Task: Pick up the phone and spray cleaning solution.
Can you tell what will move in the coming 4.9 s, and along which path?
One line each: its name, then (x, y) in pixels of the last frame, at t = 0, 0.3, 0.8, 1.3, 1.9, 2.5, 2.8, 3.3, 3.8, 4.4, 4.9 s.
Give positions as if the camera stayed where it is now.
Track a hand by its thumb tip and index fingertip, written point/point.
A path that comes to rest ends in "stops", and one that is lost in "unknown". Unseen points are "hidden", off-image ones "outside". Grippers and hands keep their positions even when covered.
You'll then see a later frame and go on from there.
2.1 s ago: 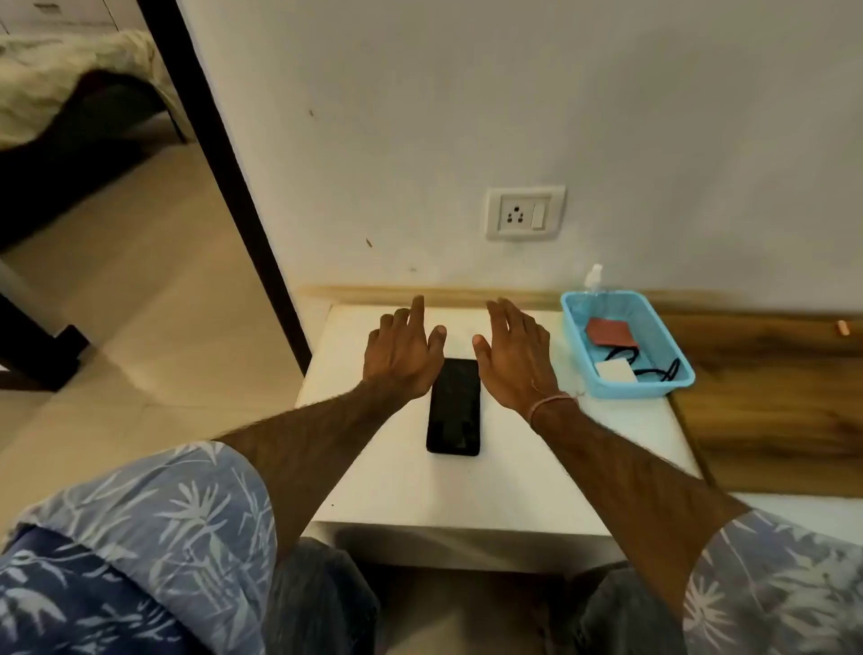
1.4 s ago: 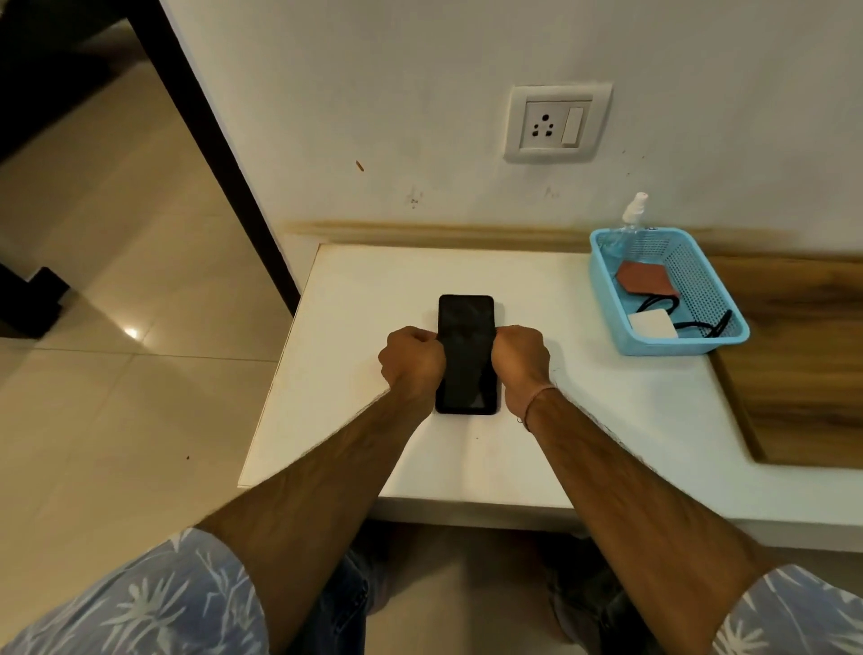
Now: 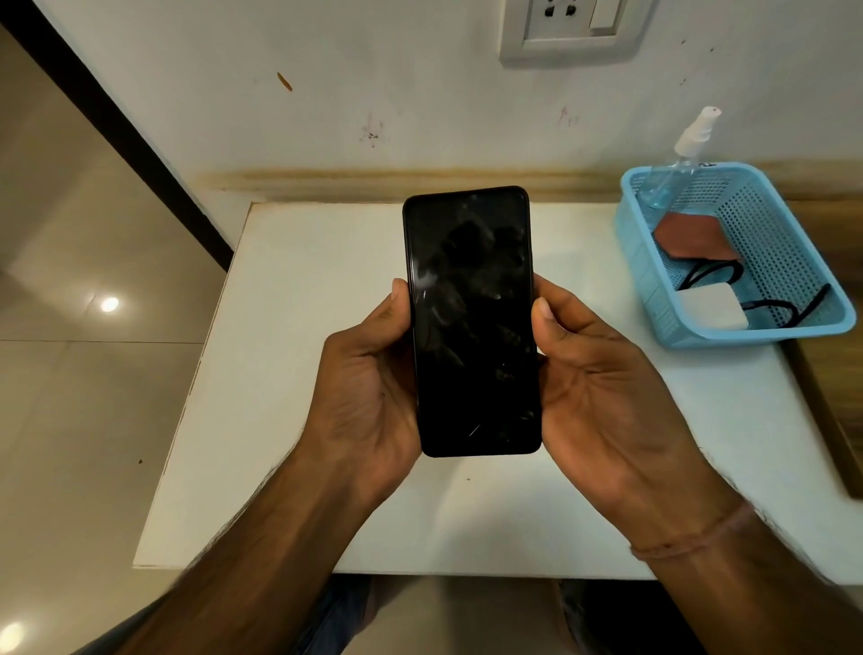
black smartphone: (473, 321) (472, 320) (470, 322) (465, 324) (462, 321) (443, 313) (438, 312) (449, 317) (457, 321) stops
clear spray bottle: (676, 165) (676, 165) (676, 165) (676, 165) (676, 165) (704, 121) (562, 279) (594, 387) (654, 411) (640, 402) (622, 390)
left hand: (412, 295)/(462, 286) (409, 294)/(456, 286) (407, 293)/(453, 287) (408, 285)/(456, 283) (410, 278)/(457, 279) (395, 271)/(441, 274) (384, 270)/(437, 274) (385, 278)/(441, 284) (396, 280)/(448, 289) stops
right hand: (532, 310)/(497, 274) (536, 310)/(500, 273) (527, 310)/(495, 273) (516, 305)/(494, 279) (668, 169)/(733, 146) (677, 142)/(708, 104) (582, 251)/(546, 226) (592, 274)/(480, 261) (633, 315)/(566, 291) (593, 351)/(548, 265) (596, 358)/(545, 217)

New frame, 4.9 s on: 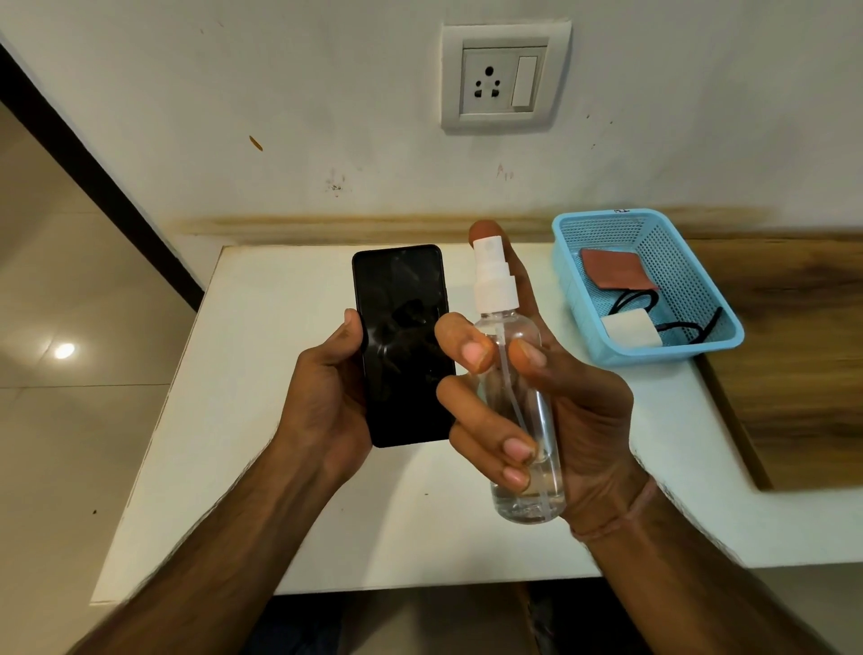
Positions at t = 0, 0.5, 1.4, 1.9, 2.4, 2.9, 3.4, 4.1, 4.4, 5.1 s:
black smartphone: (406, 344) (404, 348) (406, 347) (408, 346) (407, 345) (405, 346) (382, 328) stops
clear spray bottle: (512, 385) (511, 350) (459, 353) (459, 352) (462, 354) (463, 355) (462, 412) (460, 417) (459, 419) (476, 385)
left hand: (354, 313)/(402, 317) (357, 314)/(401, 321) (357, 313)/(399, 317) (358, 314)/(399, 317) (357, 316)/(398, 317) (355, 315)/(394, 316) (332, 302)/(373, 304) stops
right hand: (488, 359)/(454, 258) (467, 331)/(509, 242) (431, 343)/(448, 263) (433, 344)/(451, 266) (430, 345)/(449, 274) (433, 345)/(455, 271) (423, 411)/(444, 329) (420, 421)/(437, 342) (421, 425)/(435, 351) (432, 384)/(474, 294)

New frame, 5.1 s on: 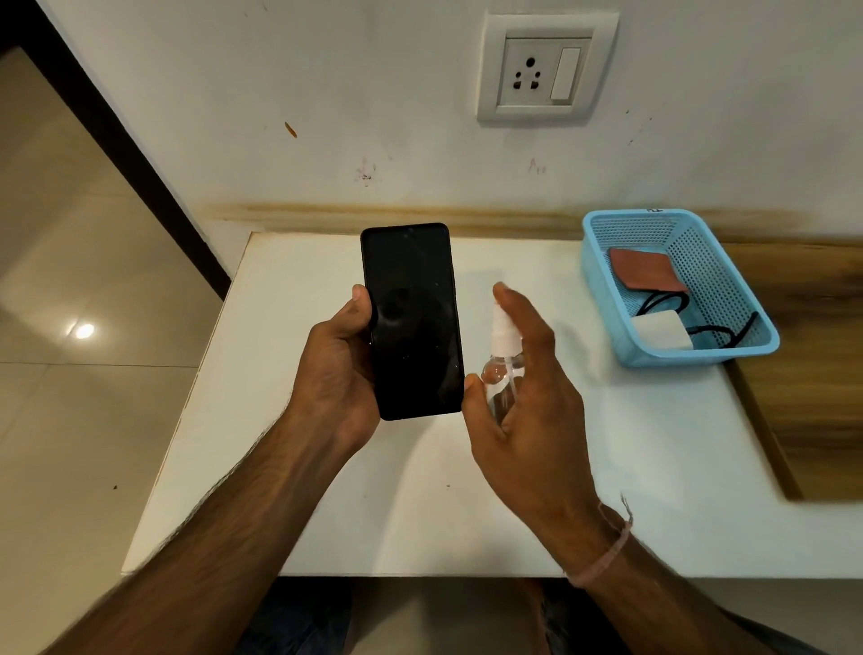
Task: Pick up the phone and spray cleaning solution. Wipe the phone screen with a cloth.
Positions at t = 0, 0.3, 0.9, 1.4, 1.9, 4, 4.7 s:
clear spray bottle: (503, 378) (541, 231) (528, 227) stops
orange cleaning cloth: (646, 270) (646, 270) (646, 270) (646, 270) (623, 271) (433, 379) (475, 350)
left hand: (365, 290)/(406, 292) (367, 286)/(406, 288) (368, 287)/(406, 288) (372, 287)/(410, 288) (373, 287)/(409, 289) (379, 287)/(425, 311) (379, 288)/(424, 299)
right hand: (461, 375)/(511, 286) (493, 273)/(542, 203) (502, 240)/(538, 205) (507, 250)/(555, 190) (612, 258)/(629, 266) (475, 356)/(450, 337) (475, 355)/(461, 313)

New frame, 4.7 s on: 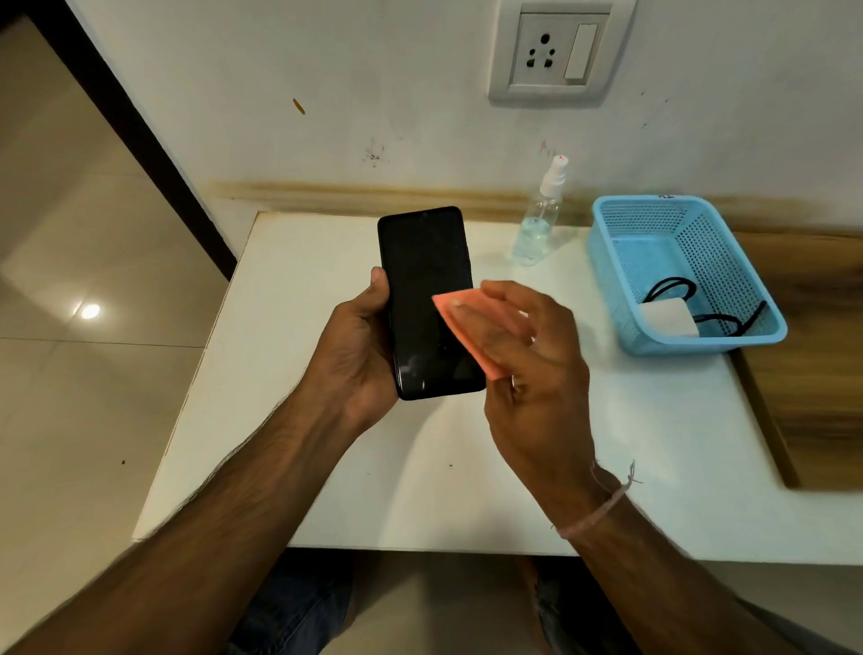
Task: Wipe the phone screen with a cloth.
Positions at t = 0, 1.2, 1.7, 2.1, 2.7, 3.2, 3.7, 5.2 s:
black smartphone: (431, 303) (425, 296) (430, 298) (436, 300) (428, 302) (418, 291) (426, 296) (434, 296)
orange cleaning cloth: (483, 328) (558, 287) (565, 268) (490, 307) (459, 311) (445, 392) (457, 349) (435, 350)
left hand: (386, 268)/(431, 281) (375, 267)/(434, 268) (379, 268)/(438, 269) (384, 270)/(441, 273) (380, 269)/(442, 274) (376, 260)/(451, 265) (385, 259)/(464, 267) (384, 263)/(458, 271)
right hand: (481, 335)/(469, 293) (530, 297)/(574, 267) (547, 278)/(548, 267) (488, 320)/(497, 306) (477, 336)/(474, 280) (437, 420)/(447, 372) (448, 394)/(444, 332) (460, 385)/(416, 340)

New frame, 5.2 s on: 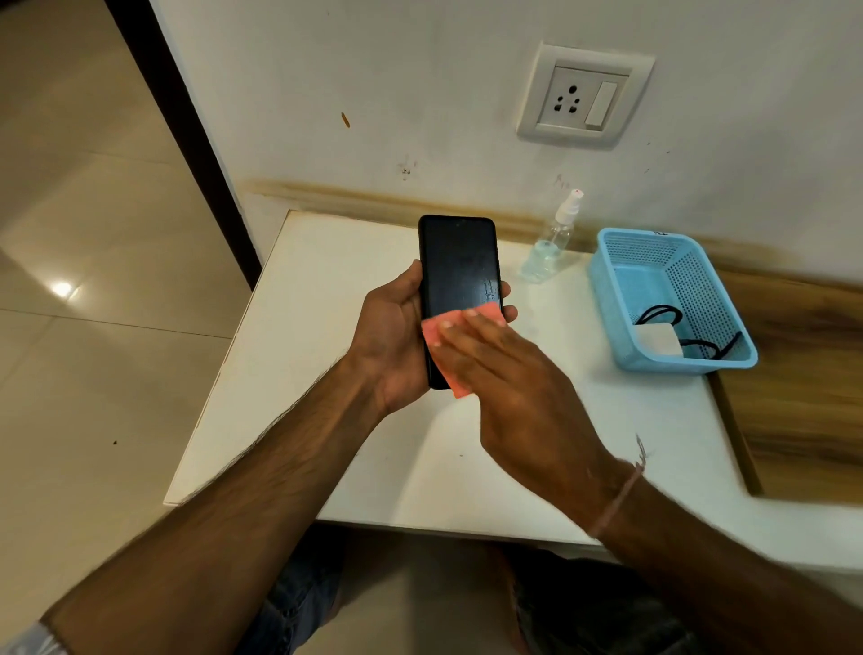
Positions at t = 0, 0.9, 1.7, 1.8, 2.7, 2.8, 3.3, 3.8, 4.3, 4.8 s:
orange cleaning cloth: (467, 347) (474, 343) (468, 346) (475, 387) (463, 375) (483, 393) (491, 405) (490, 263) (484, 302) (474, 424)
left hand: (422, 268)/(485, 281) (430, 267)/(488, 279) (436, 270)/(494, 281) (434, 269)/(494, 278) (420, 257)/(492, 275) (421, 256)/(494, 273) (416, 258)/(495, 275) (425, 264)/(488, 275) (415, 263)/(491, 280) (423, 250)/(507, 270)
right hand: (484, 380)/(449, 337) (495, 373)/(459, 333) (490, 382)/(446, 331) (498, 416)/(453, 367) (485, 417)/(442, 358) (514, 425)/(461, 372) (509, 455)/(473, 387) (491, 286)/(470, 236) (475, 336)/(461, 280) (449, 475)/(449, 389)

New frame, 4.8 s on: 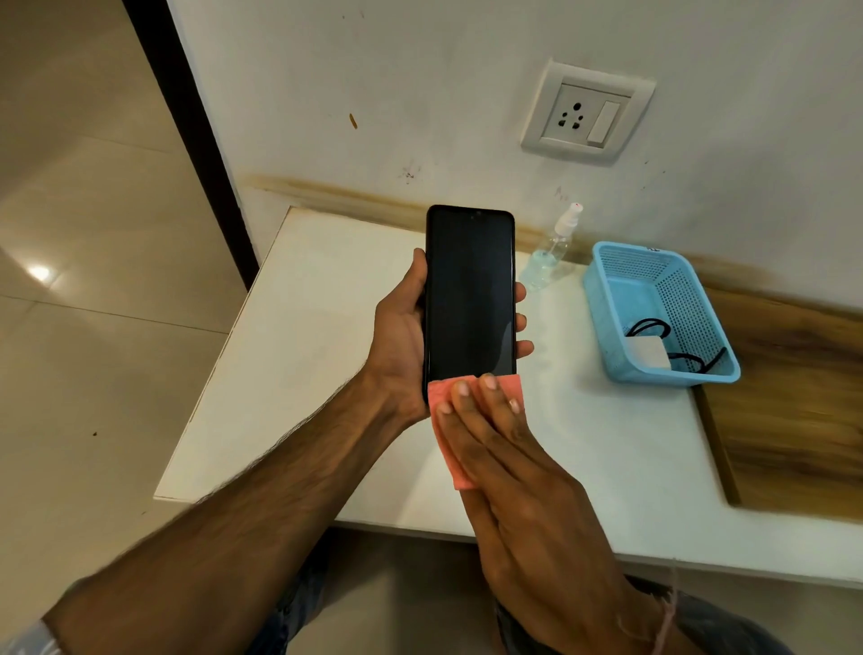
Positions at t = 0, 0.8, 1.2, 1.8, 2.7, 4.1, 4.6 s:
orange cleaning cloth: (476, 428) (470, 227) (462, 350) (507, 351) (462, 332) (491, 309) (500, 407)
left hand: (430, 256)/(509, 279) (432, 261)/(487, 270) (426, 257)/(503, 285) (424, 256)/(498, 278) (435, 257)/(510, 291) (427, 262)/(489, 278) (420, 257)/(498, 275)
right hand: (449, 477)/(454, 393) (448, 244)/(451, 189) (442, 387)/(439, 329) (493, 384)/(488, 324) (418, 385)/(440, 303) (449, 356)/(474, 280) (445, 467)/(471, 376)

